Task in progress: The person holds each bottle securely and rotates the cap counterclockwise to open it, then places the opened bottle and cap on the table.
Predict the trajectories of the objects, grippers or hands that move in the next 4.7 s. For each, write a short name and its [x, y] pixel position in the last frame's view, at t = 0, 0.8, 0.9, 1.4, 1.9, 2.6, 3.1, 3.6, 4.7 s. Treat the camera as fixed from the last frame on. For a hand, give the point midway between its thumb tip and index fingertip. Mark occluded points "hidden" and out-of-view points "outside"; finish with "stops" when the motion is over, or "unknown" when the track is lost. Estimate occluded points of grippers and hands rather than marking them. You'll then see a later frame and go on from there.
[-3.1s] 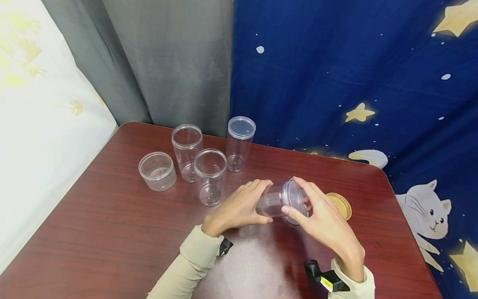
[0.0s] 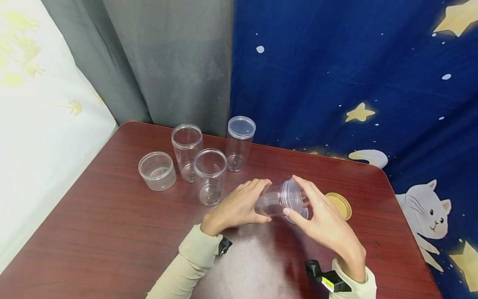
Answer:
clear plastic jar: [273, 200] [273, 200] [273, 200] [274, 201] [273, 201] [271, 202] [269, 202] [263, 200] [240, 201]
left hand: [267, 202] [267, 202] [267, 202] [267, 203] [266, 202] [264, 205] [263, 205] [255, 203] [234, 204]

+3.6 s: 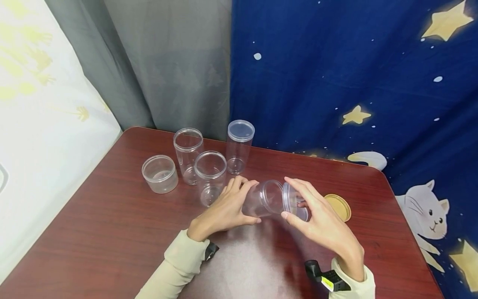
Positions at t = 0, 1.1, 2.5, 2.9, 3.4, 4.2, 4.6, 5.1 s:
clear plastic jar: [262, 200] [239, 201] [218, 201] [212, 202] [203, 205] [196, 205] stops
clear plastic screw lid: [291, 200] [289, 196] [284, 195] [282, 196] [279, 197] [277, 197] stops
clear plastic jar: [211, 179] [203, 175] [194, 172] stops
left hand: [255, 203] [234, 204] [214, 202] [209, 204] [200, 207] [193, 207] [187, 206] [173, 191]

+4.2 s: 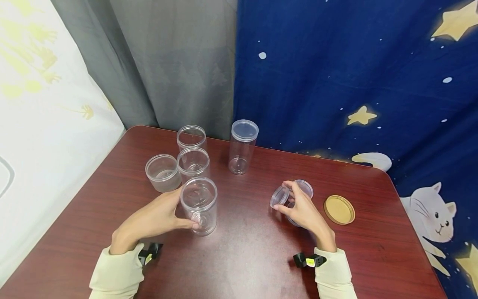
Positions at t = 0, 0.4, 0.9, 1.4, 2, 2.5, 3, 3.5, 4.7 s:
clear plastic jar: [200, 206] [196, 206] [198, 207] [198, 207] [198, 207] [198, 207] [198, 207] [192, 198] [188, 199]
clear plastic jar: [195, 171] [195, 171] [195, 171] [195, 171] [195, 171] [195, 171] [195, 171] [188, 167] [185, 167]
left hand: [196, 207] [190, 206] [176, 191] [215, 195] [256, 202] [244, 176] [237, 159] [236, 148] [242, 152]

